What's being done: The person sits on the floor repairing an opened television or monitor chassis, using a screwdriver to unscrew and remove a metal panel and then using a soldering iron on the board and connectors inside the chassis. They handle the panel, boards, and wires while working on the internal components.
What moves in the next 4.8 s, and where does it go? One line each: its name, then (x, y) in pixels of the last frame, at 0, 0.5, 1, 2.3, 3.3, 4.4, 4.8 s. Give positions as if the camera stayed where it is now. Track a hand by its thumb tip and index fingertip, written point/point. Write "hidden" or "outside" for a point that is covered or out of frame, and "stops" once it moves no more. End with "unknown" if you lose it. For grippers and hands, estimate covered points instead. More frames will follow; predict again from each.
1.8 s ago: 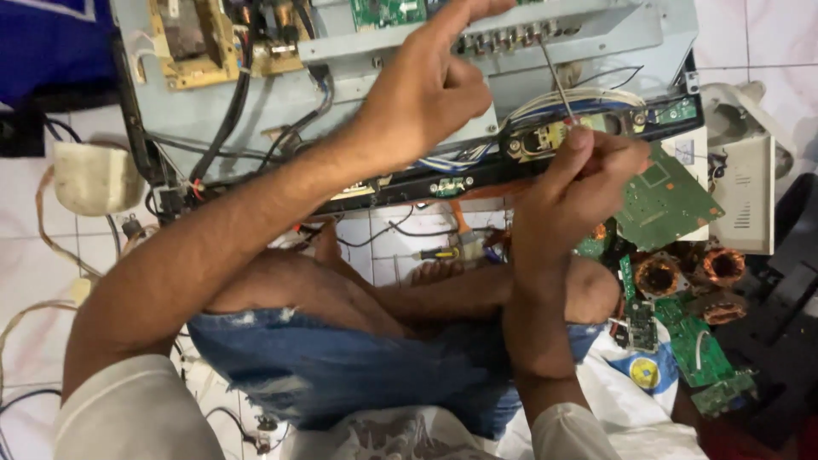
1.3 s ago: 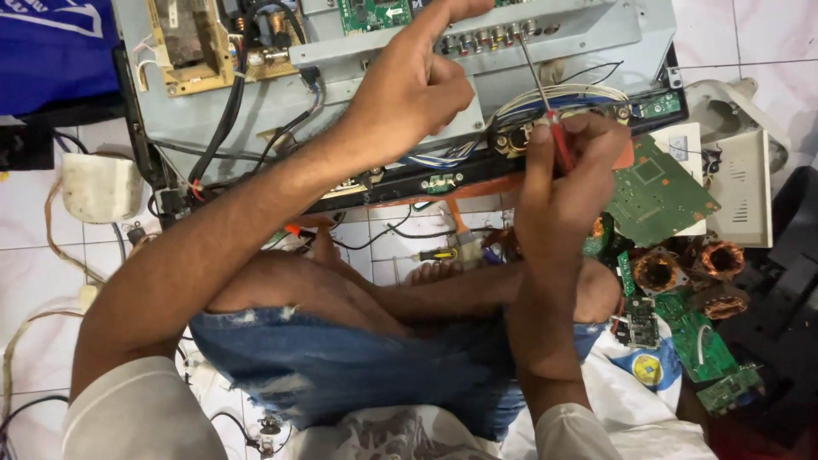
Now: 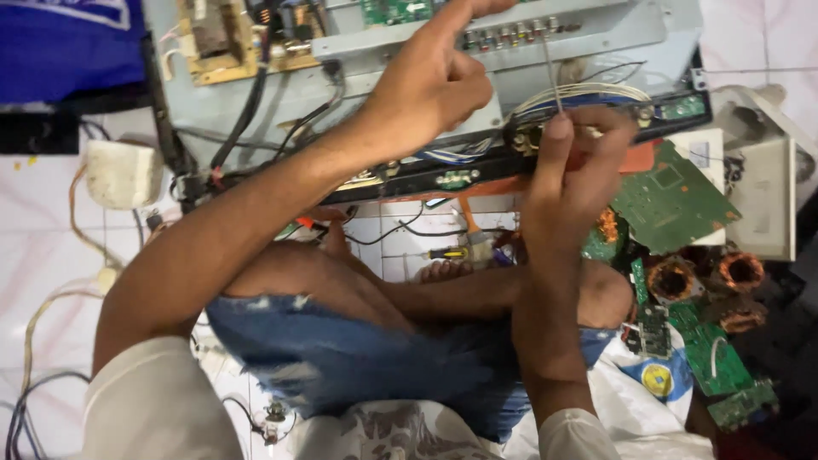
red-handled screwdriver: (560, 110) (565, 105) (558, 113) (541, 176) (522, 204) (596, 197) (577, 159)
left hand: (481, 95)/(511, 2) (488, 94)/outside (479, 95)/outside (523, 31)/(589, 21) (553, 107)/(581, 107) (556, 181)/(553, 177) (519, 39)/(540, 57)
right hand: (560, 123)/(572, 124) (567, 119)/(568, 138) (550, 115)/(566, 118) (513, 177)/(529, 162) (510, 201)/(511, 165) (568, 170)/(565, 168) (553, 193)/(565, 146)

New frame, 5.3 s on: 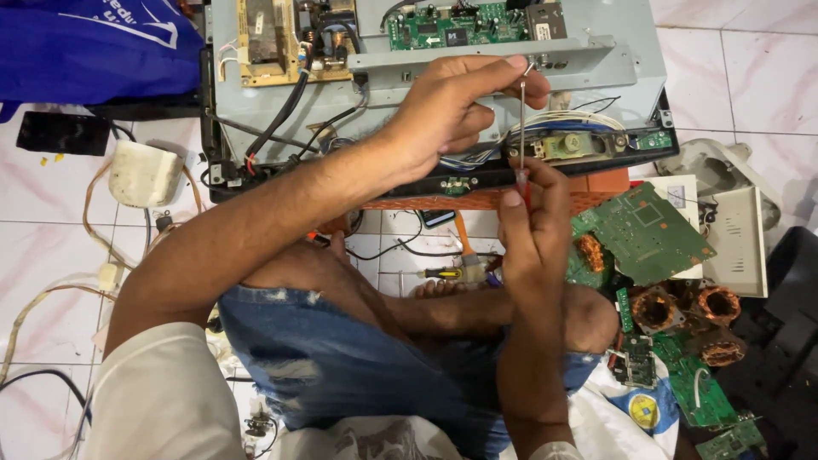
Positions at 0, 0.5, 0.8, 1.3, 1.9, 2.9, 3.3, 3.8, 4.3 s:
red-handled screwdriver: (521, 166) (531, 156) (537, 154) (535, 156) (540, 156) (540, 161) (539, 157) (528, 154) (528, 154)
left hand: (511, 69)/(540, 92) (516, 71)/(547, 86) (523, 78)/(557, 86) (528, 86)/(551, 82) (524, 85)/(539, 81) (535, 98)/(551, 84) (502, 46)/(516, 27) (480, 72)/(494, 43) (477, 80)/(486, 48)
right hand: (510, 198)/(519, 160) (525, 185)/(540, 162) (541, 181)/(535, 162) (555, 183)/(530, 168) (540, 182)/(543, 166) (528, 188)/(536, 169) (530, 184)/(537, 164) (523, 175)/(525, 160) (523, 173)/(527, 160)

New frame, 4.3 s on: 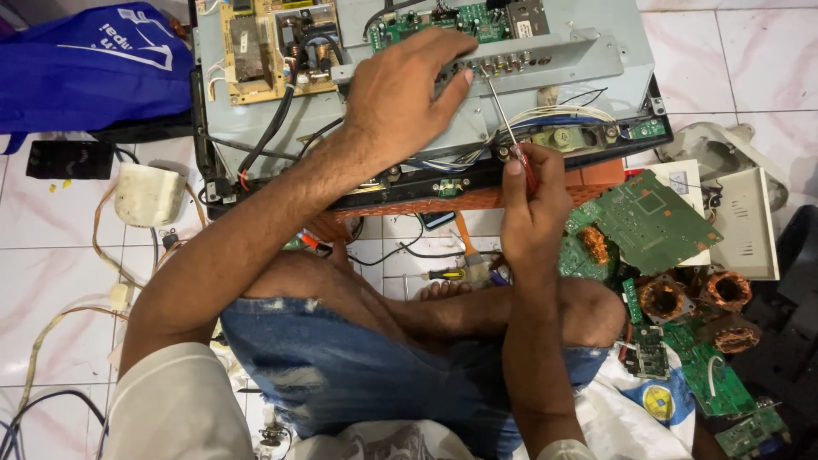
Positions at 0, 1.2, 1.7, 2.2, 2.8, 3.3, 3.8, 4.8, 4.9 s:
left hand: (459, 74)/(466, 41) (463, 87)/(469, 47) (465, 92)/(472, 51) (462, 92)/(469, 52) (462, 92)/(468, 55) (456, 89)/(476, 71) (460, 86)/(479, 59) (461, 99)/(466, 49) (459, 99)/(466, 50)

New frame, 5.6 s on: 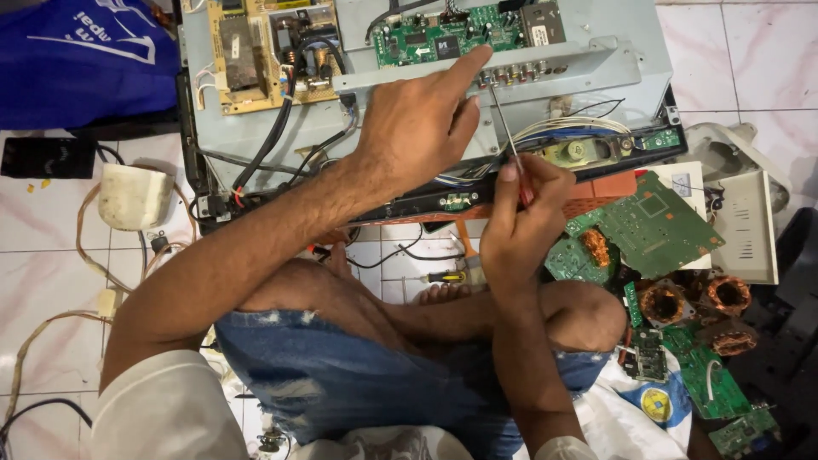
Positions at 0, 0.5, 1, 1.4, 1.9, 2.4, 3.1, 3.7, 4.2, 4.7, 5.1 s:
red-handled screwdriver: (515, 155) (510, 152) (503, 152) (502, 152) (500, 152) (501, 150) (494, 148) (495, 150) (490, 153) (495, 151) (502, 151)
left hand: (464, 101)/(479, 46) (464, 101)/(478, 44) (492, 132)/(500, 116) (489, 129)/(498, 111) (487, 129)/(500, 107) (488, 123)/(499, 105) (485, 115)/(498, 101) (485, 116)/(501, 100) (484, 116)/(499, 102) (487, 117)/(499, 102) (490, 126)/(504, 109)
right hand: (511, 170)/(522, 160) (508, 169)/(517, 163) (505, 167)/(504, 171) (508, 183)/(511, 189) (497, 186)/(505, 194) (494, 185)/(498, 200) (500, 191)/(490, 200) (503, 186)/(503, 201) (495, 192)/(484, 213) (498, 188)/(484, 210) (517, 185)/(506, 203)

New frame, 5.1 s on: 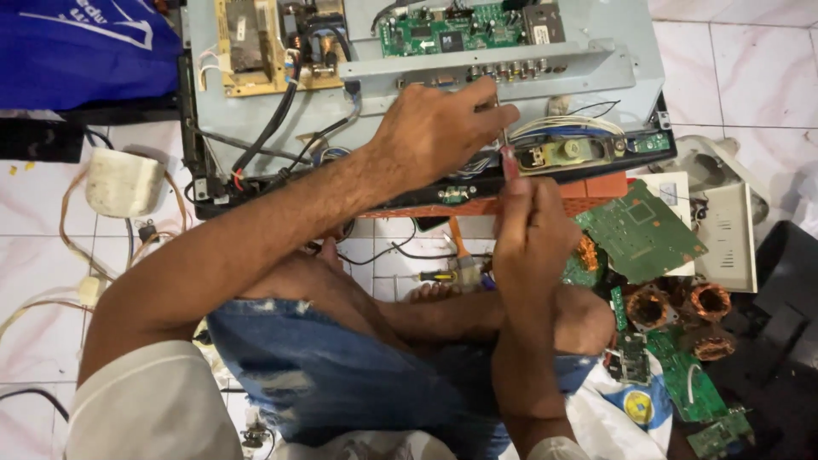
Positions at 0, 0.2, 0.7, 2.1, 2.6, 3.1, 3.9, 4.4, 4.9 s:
left hand: (494, 125)/(508, 108) (497, 119)/(503, 107) (478, 115)/(508, 101) (488, 119)/(506, 106) (480, 115)/(498, 101) (477, 118)/(502, 99) (483, 114)/(501, 97) (478, 120)/(505, 97) (476, 111)/(501, 92)
right hand: (521, 183)/(509, 200) (520, 179)/(491, 201) (503, 189)/(504, 195) (529, 186)/(508, 209) (519, 180)/(497, 201) (511, 183)/(483, 201) (502, 182)/(485, 204) (489, 189)/(491, 194) (483, 193)/(489, 186)

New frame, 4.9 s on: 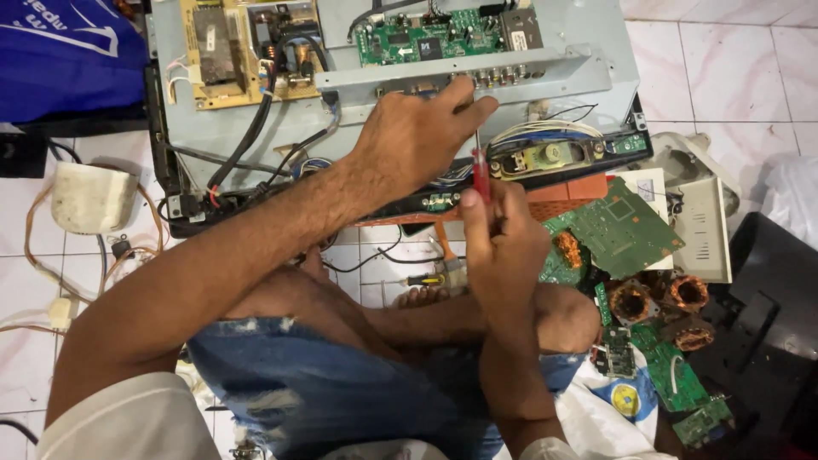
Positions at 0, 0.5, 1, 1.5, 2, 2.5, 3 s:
red-handled screwdriver: (478, 152) (484, 154) (484, 159) (481, 165) (495, 169) (598, 182) hidden
left hand: (461, 115)/(485, 97) (470, 132)/(490, 115) (479, 127)/(493, 125) (480, 131)/(485, 131) (478, 134)/(501, 126) (474, 24)/(545, 42) (508, 53)/(583, 145)
right hand: (471, 198)/(476, 190) (484, 191)/(465, 217) (481, 190)/(473, 210) (487, 190)/(465, 209) (514, 183)/(482, 207) (557, 198)/(559, 179) (503, 193)/(519, 191)

